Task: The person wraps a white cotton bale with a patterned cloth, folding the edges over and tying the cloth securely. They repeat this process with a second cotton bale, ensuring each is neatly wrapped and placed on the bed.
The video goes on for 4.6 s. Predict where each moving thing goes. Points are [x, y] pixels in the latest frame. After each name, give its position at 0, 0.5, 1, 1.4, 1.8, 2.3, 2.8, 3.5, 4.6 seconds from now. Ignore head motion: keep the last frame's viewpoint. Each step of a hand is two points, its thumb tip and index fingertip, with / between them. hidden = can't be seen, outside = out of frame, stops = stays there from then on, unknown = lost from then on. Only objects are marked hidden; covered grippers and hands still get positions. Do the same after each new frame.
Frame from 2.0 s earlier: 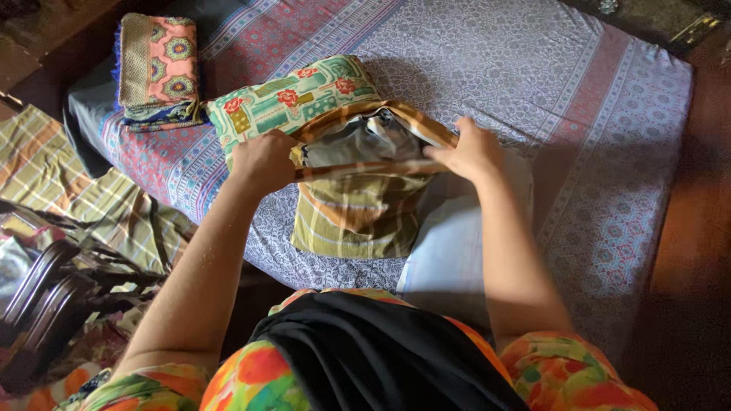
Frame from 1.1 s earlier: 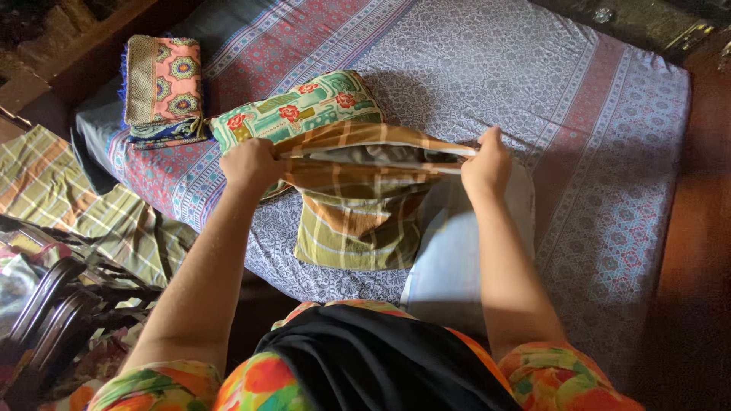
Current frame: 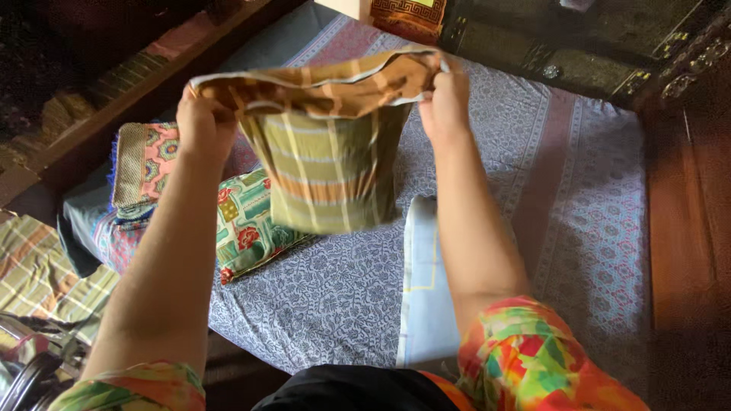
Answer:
pillow in olive plaid pillowcase: [331, 154] [328, 192] [330, 222] [318, 239] [322, 234] [325, 220] [332, 231] [332, 229] [295, 113]
left hand: [221, 107]/[210, 82] [233, 194]/[226, 208] [210, 288]/[205, 289] [231, 307]/[216, 298] [274, 263]/[269, 234] [314, 251]/[324, 198] [312, 264]/[325, 217] [318, 232]/[296, 205] [303, 102]/[308, 81]
right hand: [431, 76]/[425, 55] [390, 255]/[388, 248] [364, 311]/[360, 311] [350, 344]/[346, 346] [349, 260]/[357, 229] [318, 237]/[351, 198] [317, 254]/[350, 217] [337, 228]/[362, 215] [314, 131]/[313, 141]

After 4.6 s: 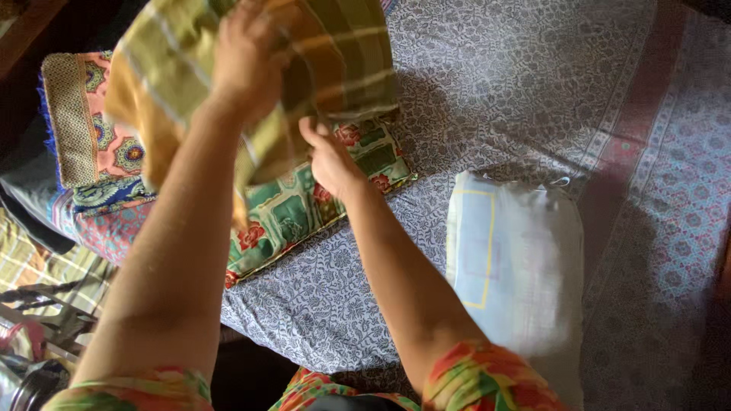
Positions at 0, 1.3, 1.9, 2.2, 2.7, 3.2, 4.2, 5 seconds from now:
pillow in olive plaid pillowcase: [268, 69] [242, 86] stops
pale blue-white pillow: [516, 280] [516, 280] [516, 280] [516, 280] [516, 280] [516, 280] [513, 268] [489, 286]
left hand: [283, 61]/[285, 18] [262, 338]/[229, 308] [264, 400]/[237, 370] [341, 379]/[328, 339] [468, 385]/[486, 347] [523, 368]/[546, 335] [498, 349]/[493, 315] [526, 322]/[506, 302]
right hand: [310, 121]/[306, 121] [284, 317]/[267, 278] [313, 381]/[294, 337] [386, 362]/[382, 324] [514, 395]/[532, 363] [542, 378]/[566, 346] [556, 334]/[548, 328] [488, 362]/[488, 329]

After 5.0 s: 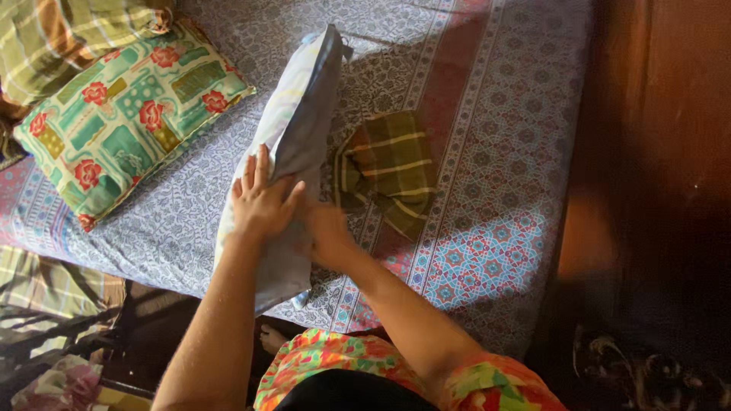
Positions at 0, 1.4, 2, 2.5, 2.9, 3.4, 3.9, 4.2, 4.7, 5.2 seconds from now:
olive plaid pillowcase: [388, 169] [392, 156] [215, 158] [14, 352] [14, 399] outside outside outside outside [63, 257]
pale blue-white pillow: [283, 171] [293, 172] [351, 190] stops
left hand: [302, 189]/[294, 180] [308, 220]/[308, 196] [235, 222]/[177, 189] outside outside outside outside outside outside outside
right hand: [300, 245]/[295, 214] [450, 148]/[457, 135] [121, 184]/[97, 152] outside [18, 268]/outside outside outside outside [48, 279]/[36, 253] [64, 197]/[77, 169]

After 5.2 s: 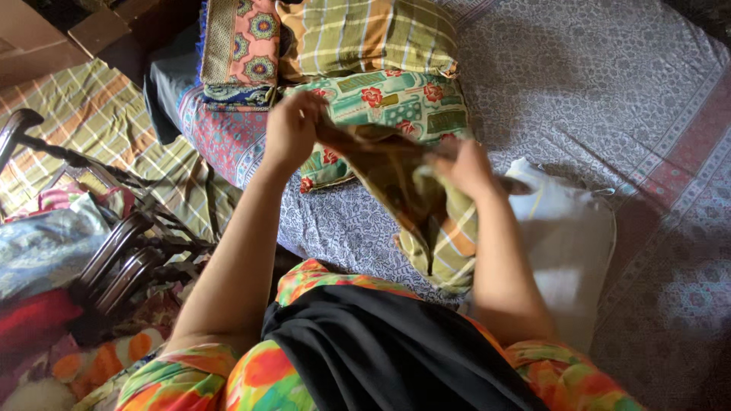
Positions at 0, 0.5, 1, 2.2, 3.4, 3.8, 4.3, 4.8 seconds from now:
olive plaid pillowcase: [417, 200] [380, 249] [380, 249] [380, 249] [380, 249] [380, 249] [380, 249] [385, 237]
green floral pillow: [383, 114] [383, 114] [383, 114] [396, 129] [348, 155] [348, 148] [337, 159] [357, 118]
left hand: [312, 107]/[326, 103] [321, 177]/[320, 143] [325, 156]/[331, 124] [349, 162]/[337, 175] [348, 128]/[321, 72] [353, 115]/[340, 83] [340, 113]/[336, 96] [354, 78]/[359, 52]
right hand: [428, 159]/[443, 146] [371, 208]/[377, 188] [356, 186]/[369, 173] [376, 180]/[358, 146] [397, 59]/[388, 57] [406, 102]/[409, 81] [417, 218]/[423, 221] [392, 260]/[397, 258]

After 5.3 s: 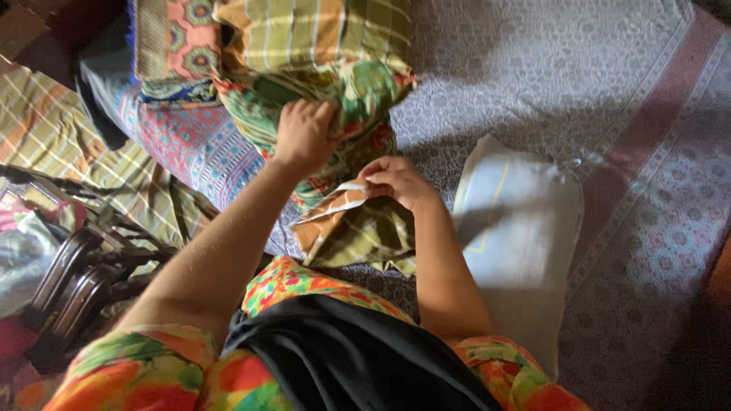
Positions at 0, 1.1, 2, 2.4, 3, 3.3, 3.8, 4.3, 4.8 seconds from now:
olive plaid pillowcase: [360, 228] [361, 225] [350, 228] [354, 243] [353, 239] [356, 219] [356, 211] [352, 224] [349, 232]
green floral pillow: [331, 120] [311, 93] [311, 93] [311, 93] [311, 93] [311, 93] [311, 93] [322, 95] [322, 107]
left hand: [343, 132]/[332, 104] [352, 146]/[344, 140] [242, 134]/[263, 125] [292, 213]/[293, 216] [306, 227]/[306, 221] [308, 212]/[302, 216] [318, 207]/[302, 214] [315, 209]/[314, 224] [315, 173]/[314, 189]
right hand: [372, 176]/[365, 173] [385, 134]/[377, 116] [432, 137]/[430, 136] [416, 205]/[408, 202] [428, 220]/[428, 221] [401, 191]/[402, 193] [394, 190]/[390, 192] [380, 199]/[383, 198] [368, 197]/[396, 158]

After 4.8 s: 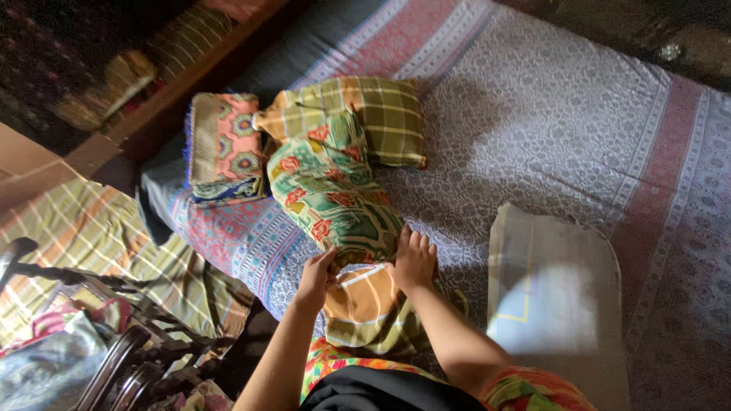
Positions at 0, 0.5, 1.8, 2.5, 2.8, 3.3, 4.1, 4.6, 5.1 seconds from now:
olive plaid pillowcase: [371, 306] [374, 307] [376, 297] [375, 299] [381, 291] [383, 278] [370, 291] [356, 286] [327, 286]
green floral pillow: [333, 192] [323, 234] [310, 236] [323, 226] [326, 225] [335, 222] [319, 240] [322, 236] [332, 219]
left hand: [332, 248]/[331, 263] [269, 216]/[282, 223] [359, 266]/[345, 247] [363, 269]/[349, 242] [367, 282]/[351, 269] [335, 262]/[339, 255] [314, 289]/[309, 278] [292, 278]/[296, 281] [227, 264]/[223, 264]
right hand: [383, 265]/[405, 225] [360, 226]/[368, 219] [353, 230]/[352, 206] [373, 245]/[376, 241] [385, 221]/[378, 221] [465, 210]/[462, 223] [410, 206]/[398, 202] [416, 207]/[407, 204] [393, 220]/[388, 216]

